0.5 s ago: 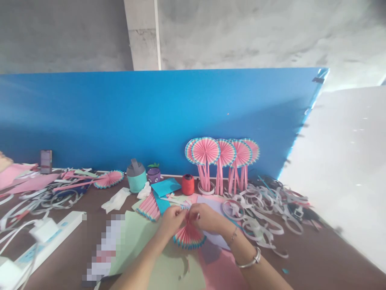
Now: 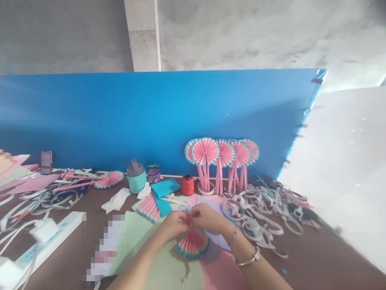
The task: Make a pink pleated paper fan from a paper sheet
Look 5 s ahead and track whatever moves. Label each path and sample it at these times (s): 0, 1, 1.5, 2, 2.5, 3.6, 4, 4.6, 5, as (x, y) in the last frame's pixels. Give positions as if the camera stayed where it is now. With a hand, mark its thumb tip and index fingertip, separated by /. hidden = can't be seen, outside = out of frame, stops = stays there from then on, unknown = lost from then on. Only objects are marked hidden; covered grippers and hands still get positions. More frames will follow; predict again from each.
left hand: (189, 229)/(191, 228) (185, 223)/(185, 219) (185, 226)/(190, 225) (189, 224)/(185, 229) (189, 224)/(184, 229) (186, 215)/(182, 227) (188, 221)/(182, 230) (179, 228)/(182, 228) (178, 225)/(181, 224)
right hand: (195, 221)/(193, 225) (195, 221)/(193, 225) (194, 221)/(191, 225) (199, 226)/(193, 228) (196, 224)/(193, 229) (195, 224)/(190, 228) (194, 229)/(190, 233) (189, 223)/(186, 226) (189, 223)/(185, 227)

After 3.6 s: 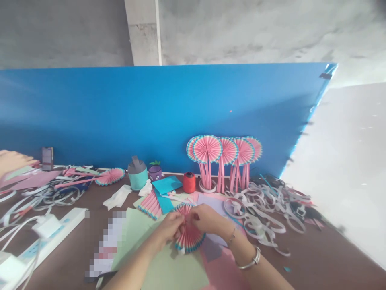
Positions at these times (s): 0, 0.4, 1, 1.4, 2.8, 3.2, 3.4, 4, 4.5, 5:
left hand: (188, 212)/(184, 225) (189, 219)/(184, 228) (181, 225)/(184, 226) (180, 222)/(182, 221) (175, 221)/(177, 228) (177, 218)/(177, 226) (181, 218)/(182, 228) (182, 223)/(186, 219) (180, 222)/(183, 222) (178, 223)/(183, 225)
right hand: (197, 222)/(192, 225) (196, 227)/(191, 230) (190, 220)/(188, 223) (190, 220)/(187, 224) (195, 222)/(191, 224) (196, 225)/(190, 227) (194, 224)/(187, 226) (191, 220)/(187, 222) stops

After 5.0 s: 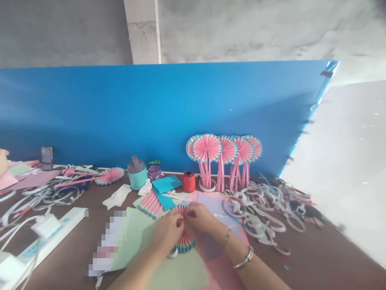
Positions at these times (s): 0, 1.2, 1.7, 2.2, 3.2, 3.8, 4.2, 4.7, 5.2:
left hand: (178, 222)/(183, 224) (176, 219)/(181, 221) (176, 221)/(181, 220) (176, 218)/(180, 221) (175, 222)/(178, 226) (176, 221)/(176, 227) (176, 219)/(175, 226) (174, 220)/(176, 225) (185, 224)/(181, 220)
right hand: (188, 219)/(191, 224) (188, 217)/(185, 221) (187, 217)/(185, 222) (188, 218)/(185, 222) (188, 220)/(185, 222) (186, 220)/(185, 223) (188, 222)/(186, 222) (190, 220)/(188, 222) (227, 204)/(225, 209)

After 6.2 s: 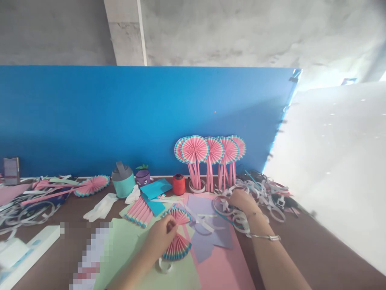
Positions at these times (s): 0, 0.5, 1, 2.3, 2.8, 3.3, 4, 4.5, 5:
black-handled scissors: hidden hidden hidden hidden hidden (232, 200) (204, 216) (195, 223) (194, 222)
tangle of white paper strips: (252, 202) (254, 203) (251, 212) hidden hidden (249, 208) stops
right hand: (226, 199)/(232, 200) (229, 197)/(226, 194) (238, 220)/(230, 217) unknown

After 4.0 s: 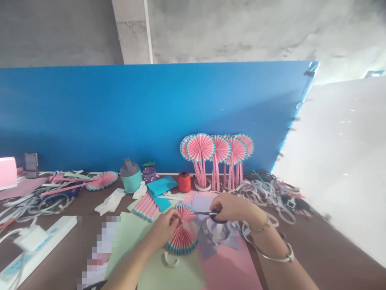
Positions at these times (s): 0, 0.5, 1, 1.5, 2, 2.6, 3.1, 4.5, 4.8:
black-handled scissors: (210, 213) (200, 220) (200, 219) (196, 219) (195, 221) (199, 218) (201, 220) (188, 222) (188, 223)
left hand: (177, 219)/(181, 222) (177, 223)/(179, 229) (176, 217)/(177, 224) (175, 214)/(176, 221) (171, 226)/(180, 223) (174, 223)/(178, 225) (182, 223)/(178, 226) (177, 215)/(175, 225) (177, 215)/(175, 225)
right hand: (219, 219)/(218, 219) (213, 225)/(211, 226) (211, 224)/(211, 224) (206, 222)/(203, 222) (206, 226)/(201, 224) (211, 223)/(207, 222) (215, 224)/(212, 225) (196, 225)/(195, 226) (194, 226)/(192, 225)

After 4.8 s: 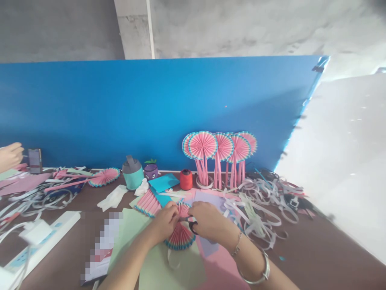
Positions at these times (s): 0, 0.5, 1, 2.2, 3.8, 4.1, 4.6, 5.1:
pink pleated paper fan with teal edge: (180, 226) (180, 226) (180, 226) (178, 224) (184, 206) (189, 209) (190, 213) (187, 214)
black-handled scissors: (189, 220) (189, 219) (190, 219) (227, 202) hidden (234, 199) stops
left hand: (179, 212)/(176, 222) (178, 212)/(177, 221) (178, 212)/(177, 221) (167, 204)/(166, 210) (181, 202)/(185, 206) (189, 205)/(189, 210) (189, 207)/(194, 210) (183, 202)/(185, 203)
right hand: (195, 223)/(193, 222) (196, 222)/(194, 222) (197, 222)/(195, 223) (235, 202)/(230, 199) (220, 190)/(218, 193) (190, 216)/(193, 214) (189, 219)/(192, 221) (197, 231)/(191, 225)

